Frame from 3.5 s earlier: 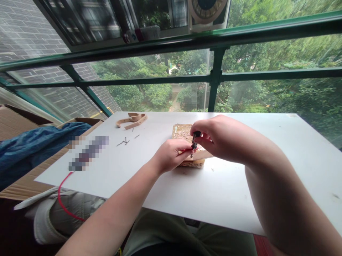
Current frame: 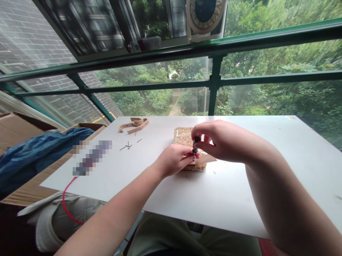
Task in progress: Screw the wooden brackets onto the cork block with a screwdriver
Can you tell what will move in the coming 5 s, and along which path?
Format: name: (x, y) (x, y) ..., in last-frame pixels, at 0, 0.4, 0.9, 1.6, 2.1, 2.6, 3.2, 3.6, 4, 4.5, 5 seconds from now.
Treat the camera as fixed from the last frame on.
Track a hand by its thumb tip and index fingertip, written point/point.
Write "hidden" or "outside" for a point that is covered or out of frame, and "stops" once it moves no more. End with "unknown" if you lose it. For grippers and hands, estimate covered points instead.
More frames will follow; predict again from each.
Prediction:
right hand: (200, 143)/(198, 145) (195, 143)/(203, 143) (193, 144)/(203, 145) (197, 144)/(202, 145) (203, 144)/(191, 146) (197, 143)/(200, 145) (193, 143)/(204, 144) (201, 144)/(190, 145) (197, 144)/(203, 145) (198, 143)/(208, 145) (205, 145)/(196, 150)

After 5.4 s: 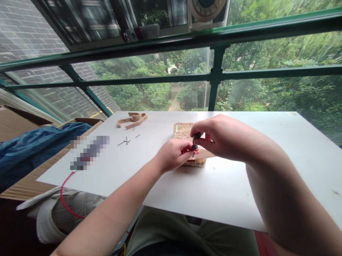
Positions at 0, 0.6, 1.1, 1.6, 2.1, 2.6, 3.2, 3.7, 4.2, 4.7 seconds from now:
right hand: (204, 139)/(204, 145) (197, 138)/(208, 141) (197, 141)/(191, 139) (197, 139)/(199, 141) (194, 138)/(204, 141) (201, 142)/(192, 144) (194, 138)/(204, 141) (196, 143)/(192, 138) (195, 139)/(203, 141) (195, 137)/(203, 141)

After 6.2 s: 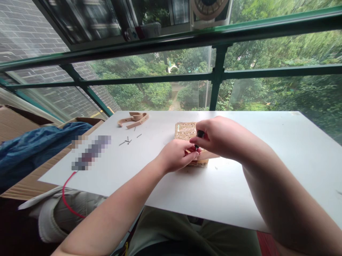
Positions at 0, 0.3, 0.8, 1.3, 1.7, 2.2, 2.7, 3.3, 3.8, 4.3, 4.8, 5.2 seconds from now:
black-handled screwdriver: (198, 141) (199, 140) (198, 142) (198, 140) (197, 139) (197, 140) (196, 139) (193, 140) (195, 139) (202, 127) stops
small metal screw: hidden hidden hidden (196, 156) (197, 156) (197, 155) (197, 155) (193, 155) (190, 156) (196, 143) stops
left hand: (196, 154)/(198, 156) (196, 152)/(195, 153) (195, 153)/(195, 154) (196, 153)/(197, 154) (197, 153)/(197, 154) (195, 152)/(194, 154) (195, 153)/(198, 154) (195, 150)/(198, 150) (182, 161)/(180, 154) (190, 146)/(189, 141) stops
right hand: (197, 138)/(210, 141) (196, 138)/(209, 142) (208, 144)/(199, 146) (198, 139)/(204, 142) (193, 136)/(204, 140) (199, 143)/(194, 141) (198, 140)/(201, 140) (197, 142)/(190, 140) (194, 142)/(189, 136) (201, 127)/(198, 122) (198, 131)/(198, 129) (196, 128)/(202, 127)

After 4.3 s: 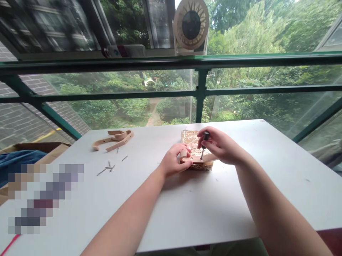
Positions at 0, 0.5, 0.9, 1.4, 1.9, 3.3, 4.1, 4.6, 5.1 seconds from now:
black-handled screwdriver: (205, 142) (204, 144) (205, 142) (212, 143) stops
right hand: (203, 142)/(200, 137) (201, 146)/(201, 145) (199, 143)/(203, 142) (210, 141)/(211, 142) (211, 143)/(208, 144) (218, 143)/(214, 137) (206, 146)/(209, 145) (212, 144)/(210, 135) (211, 145)/(208, 130)

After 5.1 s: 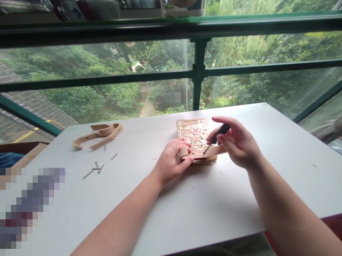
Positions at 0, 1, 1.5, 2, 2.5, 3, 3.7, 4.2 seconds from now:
right hand: (218, 138)/(213, 120) (215, 137)/(220, 124) (218, 137)/(216, 135) (213, 140)/(220, 140) (215, 139)/(217, 124) (217, 137)/(217, 138) (216, 141)/(216, 126) (217, 142)/(214, 125)

